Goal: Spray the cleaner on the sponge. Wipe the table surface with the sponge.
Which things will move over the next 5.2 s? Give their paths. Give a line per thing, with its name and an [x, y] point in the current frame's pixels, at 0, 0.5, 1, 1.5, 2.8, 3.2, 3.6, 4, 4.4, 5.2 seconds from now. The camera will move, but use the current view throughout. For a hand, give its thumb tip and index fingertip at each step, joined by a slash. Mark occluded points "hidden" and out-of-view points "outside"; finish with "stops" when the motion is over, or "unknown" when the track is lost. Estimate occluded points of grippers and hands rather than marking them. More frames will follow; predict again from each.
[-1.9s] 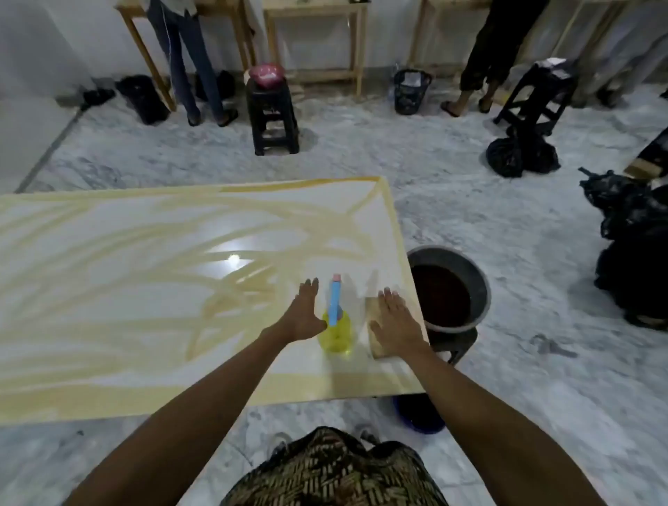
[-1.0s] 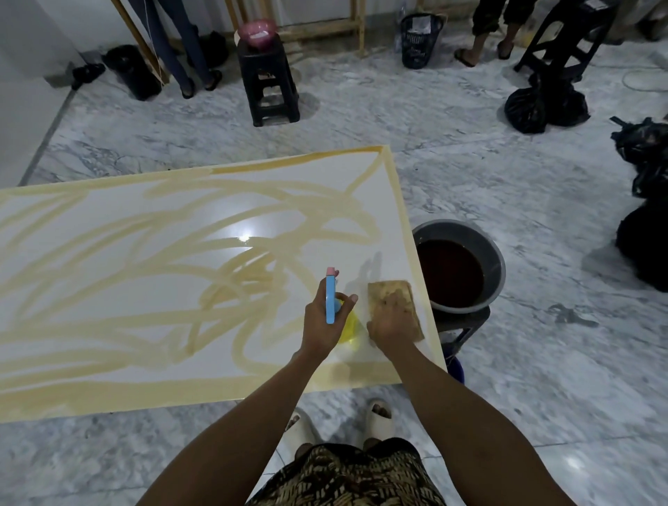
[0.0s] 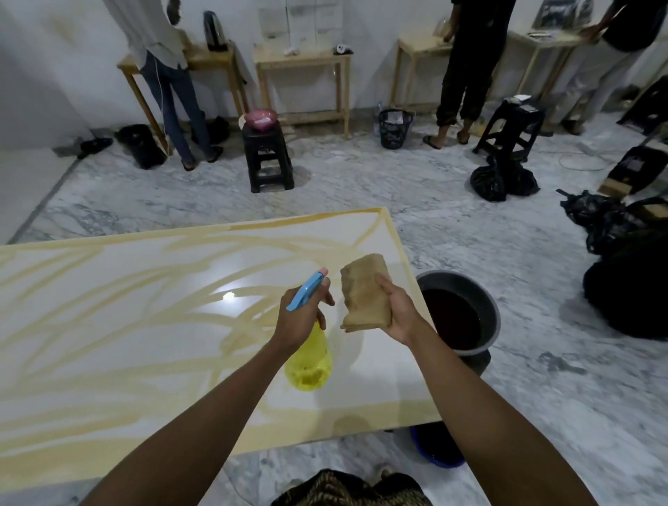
yellow spray bottle with blue trigger head: [309, 346] [265, 349] [310, 305] [330, 287] [322, 312] [305, 336] [297, 296] [288, 333] [264, 419] [251, 293]
flat tan sponge: [366, 293] [331, 278] [365, 263] [371, 246] [380, 306] [361, 301] [343, 212] [340, 283] [311, 394] [317, 228]
left hand: [324, 280]/[327, 269] [305, 270]/[299, 308] [342, 240]/[337, 271] [354, 233]/[353, 255] [340, 251]/[338, 281] [325, 267]/[326, 298] [310, 236]/[312, 263] [303, 268]/[305, 297] [284, 331]/[285, 370] [262, 236]/[265, 262]
right hand: [373, 274]/[357, 283] [349, 256]/[326, 263] [375, 245]/[359, 257] [377, 232]/[365, 243] [372, 321]/[360, 311] [361, 290]/[355, 297] [339, 218]/[342, 212] [329, 296]/[326, 286] [317, 395]/[311, 395] [307, 240]/[306, 230]

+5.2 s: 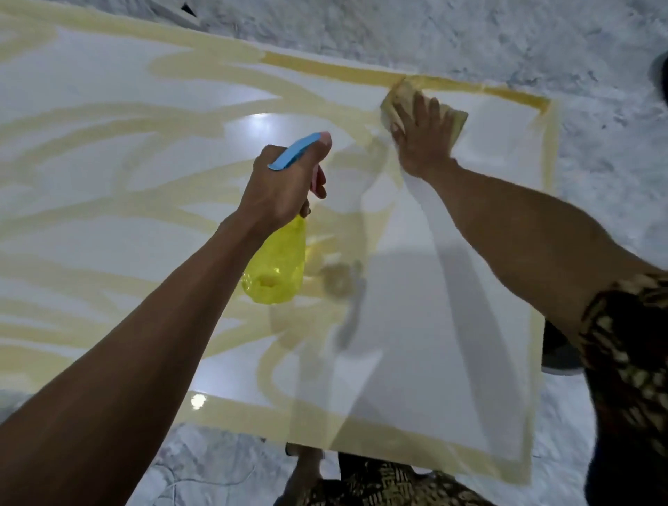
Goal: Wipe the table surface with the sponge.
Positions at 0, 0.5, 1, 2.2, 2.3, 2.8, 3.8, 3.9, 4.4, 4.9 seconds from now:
yellow spray bottle with blue trigger head: [280, 242] [216, 380] [147, 427] [99, 417] [87, 432] [112, 276] [8, 489] [1, 499] outside outside
flat tan sponge: [423, 117] [345, 291] [305, 330] [251, 349] [234, 368] [312, 81] [194, 377] [168, 373] [271, 343] [39, 400]
left hand: [325, 134]/[317, 186] [269, 272]/[264, 318] [207, 311]/[205, 359] [155, 301]/[158, 351] [138, 314]/[145, 363] [147, 151]/[160, 207] [52, 368]/[70, 413] [44, 381]/[68, 421] [25, 414]/[56, 443] outside
right hand: [395, 132]/[399, 109] [322, 313]/[317, 283] [322, 309]/[309, 311] [225, 371]/[219, 338] [208, 374]/[218, 341] [310, 91]/[324, 82] [164, 387]/[180, 353] [163, 370]/[177, 356] [246, 354]/[258, 322] [13, 377]/[28, 372]

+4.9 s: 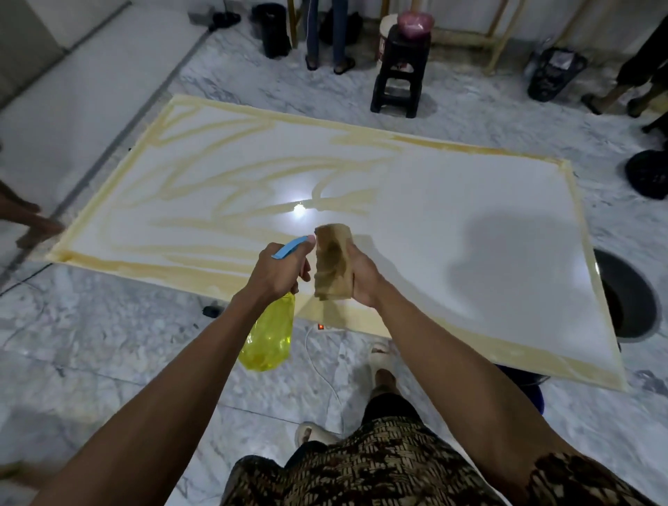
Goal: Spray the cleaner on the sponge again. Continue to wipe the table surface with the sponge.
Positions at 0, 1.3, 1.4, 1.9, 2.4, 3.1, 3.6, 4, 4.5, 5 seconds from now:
yellow spray bottle with blue trigger head: [270, 317] [296, 173] [300, 167] [299, 181] [273, 227] [259, 197] [260, 194] [228, 255] [189, 242] [222, 159]
flat tan sponge: [334, 262] [373, 160] [398, 130] [376, 159] [345, 234] [363, 152] [355, 160] [333, 255] [265, 242] [346, 110]
left hand: [311, 236]/[306, 274] [326, 122]/[323, 143] [331, 119]/[327, 140] [329, 139]/[325, 161] [310, 174]/[305, 201] [294, 141]/[290, 168] [289, 144]/[288, 168] [267, 195]/[262, 227] [231, 172]/[228, 209] [253, 105]/[258, 122]
right hand: [343, 235]/[321, 252] [376, 140]/[376, 155] [394, 126]/[396, 138] [364, 166]/[367, 160] [333, 242]/[335, 232] [365, 135]/[362, 153] [339, 160]/[349, 159] [315, 263]/[321, 249] [265, 223]/[265, 234] [343, 113]/[355, 120]

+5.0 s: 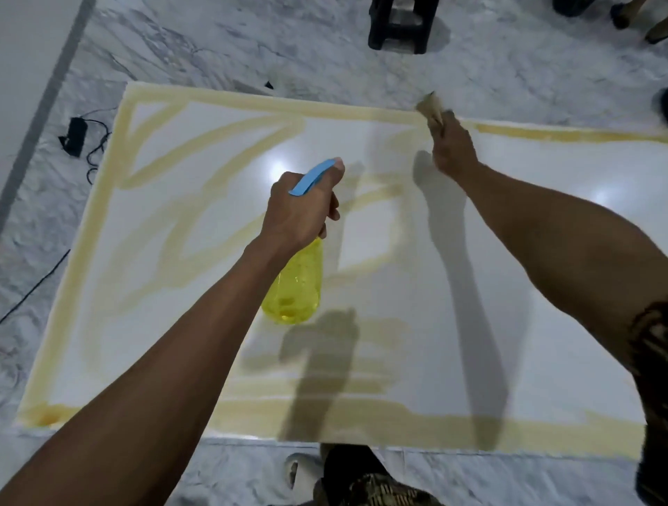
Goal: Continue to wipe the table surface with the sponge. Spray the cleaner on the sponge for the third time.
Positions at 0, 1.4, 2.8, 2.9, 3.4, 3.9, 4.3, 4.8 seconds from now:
yellow spray bottle with blue trigger head: [296, 263] [267, 380] [214, 443] [204, 471] outside outside outside [153, 315]
flat tan sponge: [431, 113] [390, 311] [344, 360] [336, 384] [291, 399] [219, 386] [205, 341] [305, 221]
left hand: [339, 161]/[346, 187] [333, 281]/[327, 320] [270, 333]/[268, 375] [260, 357]/[258, 402] [222, 421]/[222, 467] [122, 463]/[138, 502] [110, 398]/[130, 435] [204, 200]/[204, 247]
right hand: [434, 122]/[440, 126] [415, 293]/[385, 294] [321, 380]/[321, 349] [315, 398]/[314, 369] [318, 373]/[279, 378] [246, 353]/[196, 360] [225, 307]/[191, 309] [318, 188]/[298, 201]

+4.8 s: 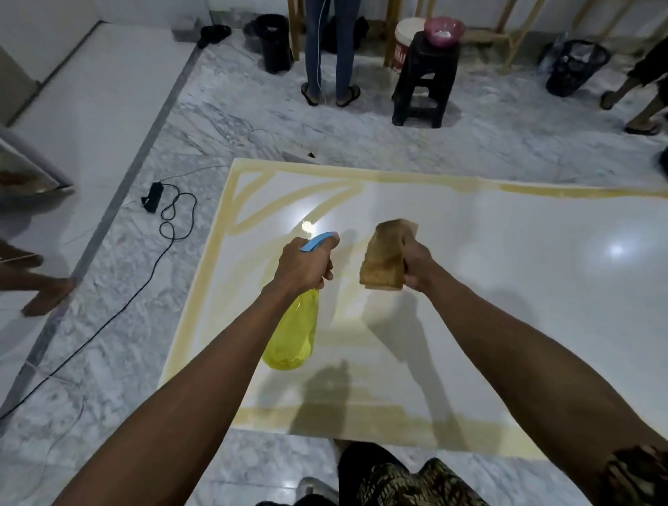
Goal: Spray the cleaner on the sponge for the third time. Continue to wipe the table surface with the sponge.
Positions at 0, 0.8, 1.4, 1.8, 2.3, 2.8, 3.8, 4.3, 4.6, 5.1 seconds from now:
yellow spray bottle with blue trigger head: [294, 315] [297, 309] [257, 427] [276, 336] [289, 263] [263, 324] [208, 341] [236, 259] [221, 288] [177, 415]
flat tan sponge: [386, 255] [379, 264] [349, 399] [387, 270] [369, 190] [355, 279] [343, 263] [341, 188] [328, 246] [300, 377]
left hand: [334, 235]/[330, 267] [339, 244]/[332, 271] [317, 344]/[307, 379] [329, 259]/[325, 286] [318, 201]/[318, 226] [300, 254]/[299, 279] [256, 257]/[254, 289] [267, 195]/[268, 215] [256, 224]/[256, 252] [234, 330]/[226, 367]
right hand: [397, 230]/[380, 240] [361, 273]/[369, 258] [342, 398]/[347, 395] [396, 252]/[378, 261] [352, 194]/[362, 183] [336, 289]/[341, 269] [349, 242]/[335, 257] [328, 188]/[336, 177] unknown

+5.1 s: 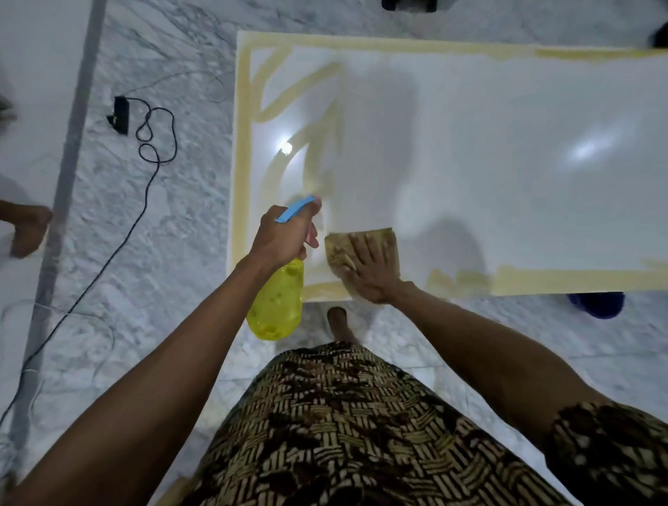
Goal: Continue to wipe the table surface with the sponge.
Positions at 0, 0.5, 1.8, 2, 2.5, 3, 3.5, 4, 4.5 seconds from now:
yellow spray bottle with blue trigger head: [278, 285] [273, 231] [252, 276] [241, 279] [230, 167] [225, 151] [204, 284] [147, 299] [182, 179]
flat tan sponge: [362, 257] [368, 177] [342, 258] [327, 261] [338, 48] [315, 87] [313, 251] [293, 233] [314, 93]
left hand: [318, 199]/[316, 236] [317, 138]/[314, 180] [282, 184]/[287, 222] [274, 182]/[279, 225] [256, 73]/[264, 119] [243, 71]/[251, 91] [237, 193]/[245, 228] [190, 193]/[192, 240] [201, 77]/[213, 126]
right hand: [346, 264]/[347, 242] [376, 155]/[361, 169] [324, 263]/[325, 238] [320, 253]/[319, 262] [336, 43]/[333, 60] [290, 89]/[295, 80] [293, 263]/[293, 236] [307, 213]/[285, 220] [310, 71]/[305, 87]

